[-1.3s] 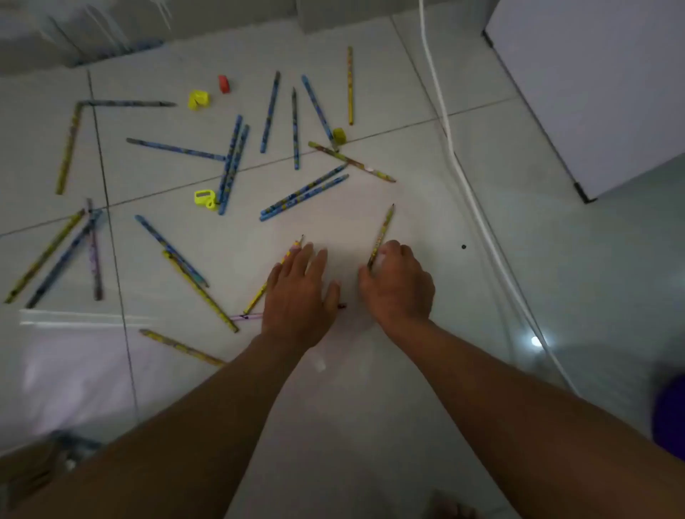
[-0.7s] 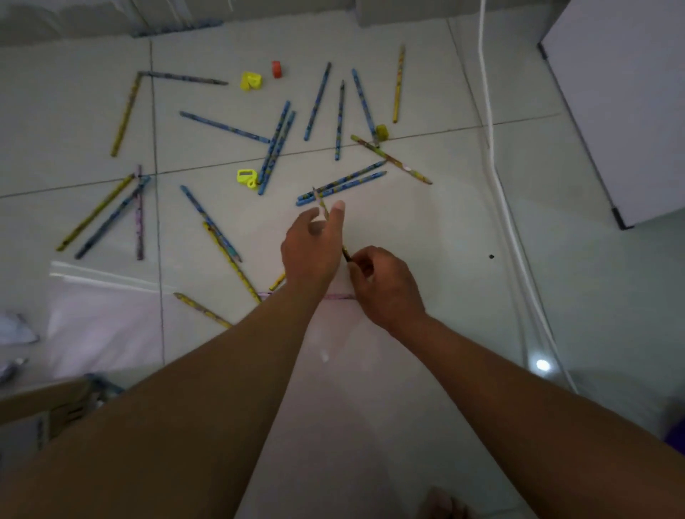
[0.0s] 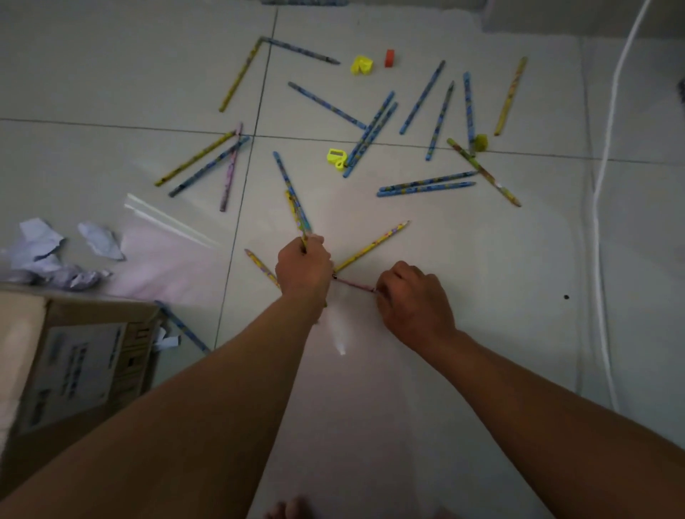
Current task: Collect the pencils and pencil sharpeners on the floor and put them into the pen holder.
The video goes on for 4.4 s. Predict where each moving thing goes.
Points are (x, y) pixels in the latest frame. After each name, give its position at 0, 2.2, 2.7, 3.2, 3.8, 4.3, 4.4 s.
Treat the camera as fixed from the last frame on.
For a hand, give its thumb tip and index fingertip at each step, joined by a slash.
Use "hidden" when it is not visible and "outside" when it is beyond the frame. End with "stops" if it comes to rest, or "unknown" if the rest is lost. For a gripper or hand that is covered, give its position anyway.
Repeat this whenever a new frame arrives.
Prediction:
yellow patterned pencil: (305, 248) (176, 337) (171, 316) (166, 294) hidden hidden hidden
pink patterned pencil: (366, 288) (184, 355) (186, 345) (188, 334) (235, 305) hidden hidden
yellow patterned pencil: (371, 247) (144, 337) (148, 316) (152, 297) hidden hidden hidden
blue patterned pencil: (185, 329) hidden (166, 345) (168, 295) (206, 259) (211, 242) (211, 238)
orange-yellow patterned pencil: (268, 273) (268, 273) (268, 273) (268, 273) (277, 282) (261, 251) (258, 250)
left hand: (314, 234)/(329, 243) (183, 334)/(201, 333) unknown
right hand: (382, 293)/(385, 294) (206, 306)/(208, 317) (199, 354)/(210, 334) (215, 320)/(217, 323) (282, 299)/(295, 291) (266, 269)/(264, 270) (270, 265)/(267, 268)

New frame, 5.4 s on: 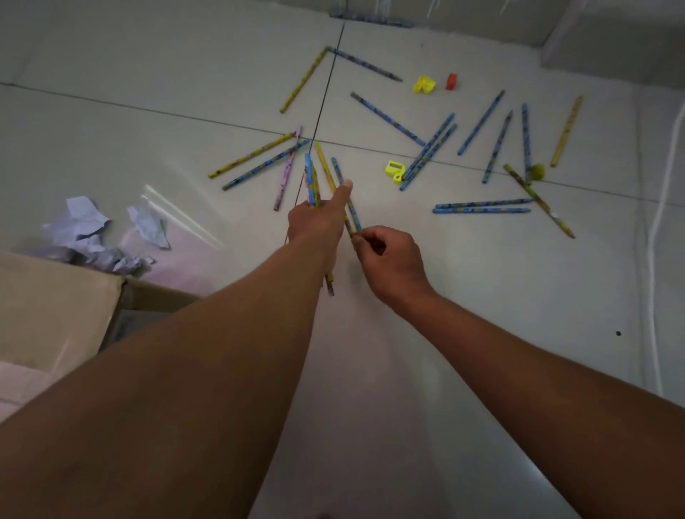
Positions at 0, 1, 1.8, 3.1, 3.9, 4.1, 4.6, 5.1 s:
yellow patterned pencil: (335, 190) (306, 169) hidden hidden hidden hidden hidden hidden
blue patterned pencil: (346, 195) (343, 187) (295, 181) hidden hidden hidden hidden hidden
blue patterned pencil: (267, 165) (267, 165) (267, 165) (265, 202) hidden hidden hidden hidden
pink patterned pencil: (288, 169) (288, 169) (288, 169) (288, 169) (257, 170) (257, 189) (258, 221) hidden
yellow patterned pencil: (253, 155) (253, 155) (253, 155) (253, 155) (253, 155) (253, 155) (253, 158) (275, 119)
bunch of colorful pencils: hidden (301, 193) (269, 169) (228, 185) (234, 181) (226, 181) (226, 193) (266, 144)
left hand: (351, 176)/(338, 210) (330, 166)/(319, 196) (279, 132)/(282, 157) (224, 146)/(235, 173) (246, 124)/(248, 165) (231, 132)/(241, 160) (219, 154)/(235, 172) (289, 82)/(282, 138)
right hand: (356, 236)/(351, 238) (354, 202)/(357, 202) (303, 145)/(301, 158) (262, 170)/(255, 170) (260, 158)/(260, 160) (244, 153)/(239, 154) (274, 161)/(263, 150) (298, 138)/(297, 141)

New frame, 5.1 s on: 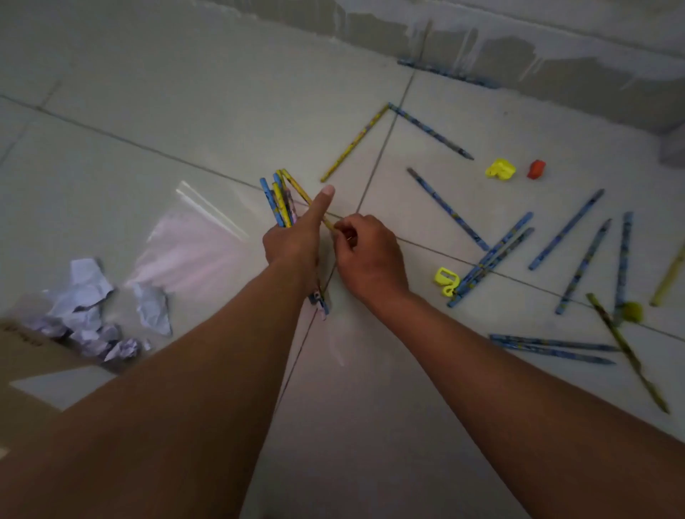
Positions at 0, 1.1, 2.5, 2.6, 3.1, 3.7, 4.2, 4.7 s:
blue patterned pencil: (554, 352) (588, 366) (565, 320) (559, 322) hidden hidden hidden hidden
dark blue patterned pencil: (555, 342) (555, 342) (555, 342) (568, 338) (586, 324) (567, 330) hidden hidden
bunch of colorful pencils: (296, 238) (492, 315) (506, 300) (503, 299) (511, 300) (550, 294) (560, 286) (473, 254)
dark yellow pencil sharpener: (633, 311) (633, 311) (633, 311) (633, 311) (633, 311) (633, 311) (594, 297) (553, 281)
left hand: (335, 178)/(317, 222) (554, 296)/(502, 307) (544, 287)/(529, 302) (536, 285)/(526, 296) (553, 276)/(534, 291) (600, 276)/(575, 293) (613, 267)/(586, 285) (526, 232)/(496, 250)
right hand: (336, 231)/(334, 233) (558, 372)/(544, 364) (569, 331)/(560, 312) (572, 341)/(558, 320) (584, 335)/(577, 334) (621, 322)/(619, 310) (634, 315)/(629, 297) (562, 279)/(549, 267)

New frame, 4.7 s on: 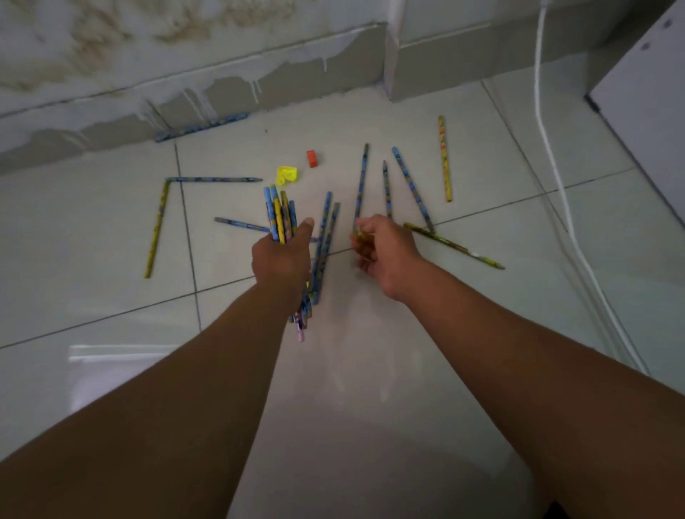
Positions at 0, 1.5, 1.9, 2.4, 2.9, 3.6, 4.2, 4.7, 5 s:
bunch of colorful pencils: (289, 257) (248, 203) (242, 194) (243, 201) (253, 185) (255, 185) (250, 16) hidden hidden
yellow pencil sharpener: (286, 174) (286, 174) (285, 174) (284, 176) (321, 159) (314, 166) (379, 2) hidden hidden
red pencil sharpener: (311, 158) (311, 158) (311, 158) (311, 158) (311, 158) (312, 156) outside hidden hidden
left hand: (313, 215)/(303, 242) (255, 146)/(262, 182) (251, 147)/(254, 175) (251, 159)/(254, 183) (260, 142)/(263, 166) (264, 141)/(265, 167) outside unknown
right hand: (365, 230)/(351, 227) (302, 138)/(286, 155) (284, 159)/(288, 155) (264, 164)/(285, 162) (317, 127)/(323, 153) (302, 158)/(313, 157) outside unknown

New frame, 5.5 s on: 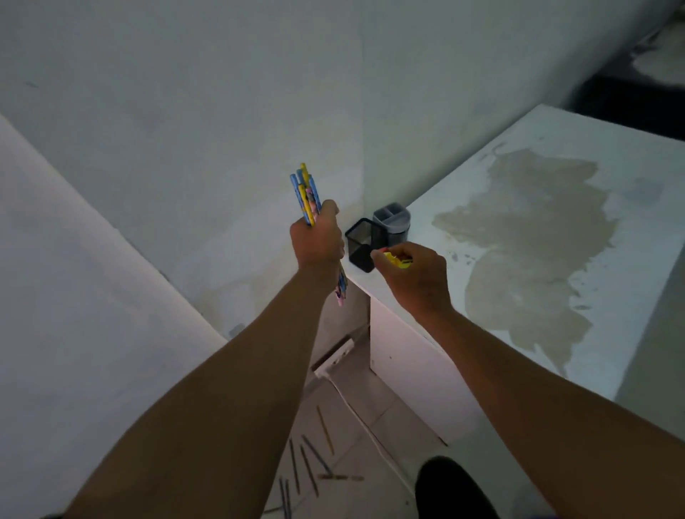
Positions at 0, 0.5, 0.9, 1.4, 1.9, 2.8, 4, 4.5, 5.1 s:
bunch of colorful pencils: (322, 232) (340, 189) (353, 189) (353, 204) (351, 219) (357, 221) (339, 258) hidden hidden
yellow pencil sharpener: (397, 260) (390, 222) (379, 231) (384, 225) (375, 223) hidden (355, 281) hidden hidden
red pencil sharpener: (369, 270) (386, 217) (373, 228) hidden hidden hidden hidden hidden hidden
left hand: (335, 213)/(330, 228) (346, 178)/(345, 190) (351, 177)/(355, 191) (354, 189)/(359, 210) (354, 208)/(359, 220) (350, 202)/(358, 217) (283, 409)/(274, 394) (302, 481)/(294, 469) (318, 485)/(314, 478)
right hand: (377, 250)/(387, 257) (375, 215)/(383, 216) (368, 229)/(371, 230) (371, 221)/(375, 219) (361, 215)/(360, 220) (366, 201)/(357, 209) (312, 397)/(311, 381) (327, 476)/(323, 463) (334, 485)/(332, 473)

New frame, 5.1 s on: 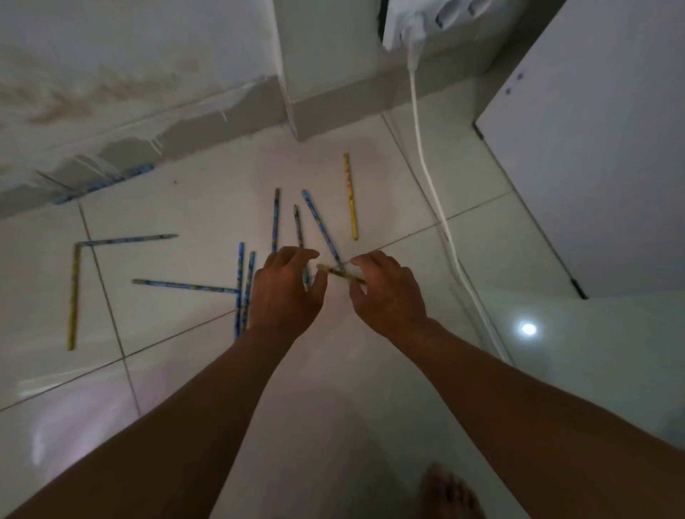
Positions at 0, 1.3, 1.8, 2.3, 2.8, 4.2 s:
yellow-green patterned pencil: (359, 279) (286, 265) (296, 242) (293, 247) (284, 257) (231, 266)
blue patterned pencil: (322, 229) (322, 230) (301, 212) (286, 235) (282, 247) (228, 259)
yellow patterned pencil: (351, 196) (351, 196) (351, 196) (351, 197) (347, 201) (223, 252)
dark blue patterned pencil: (301, 244) (301, 244) (301, 244) (301, 244) (301, 244) (246, 234)
left hand: (322, 273)/(315, 260) (285, 243)/(301, 248) (314, 212)/(314, 230) (289, 235)/(301, 231) (298, 234)/(302, 245) (257, 229)/(256, 256)
right hand: (354, 285)/(355, 265) (333, 255)/(340, 249) (323, 252)/(323, 251) (351, 229)/(356, 224) (363, 235)/(360, 227) (265, 274)/(263, 266)

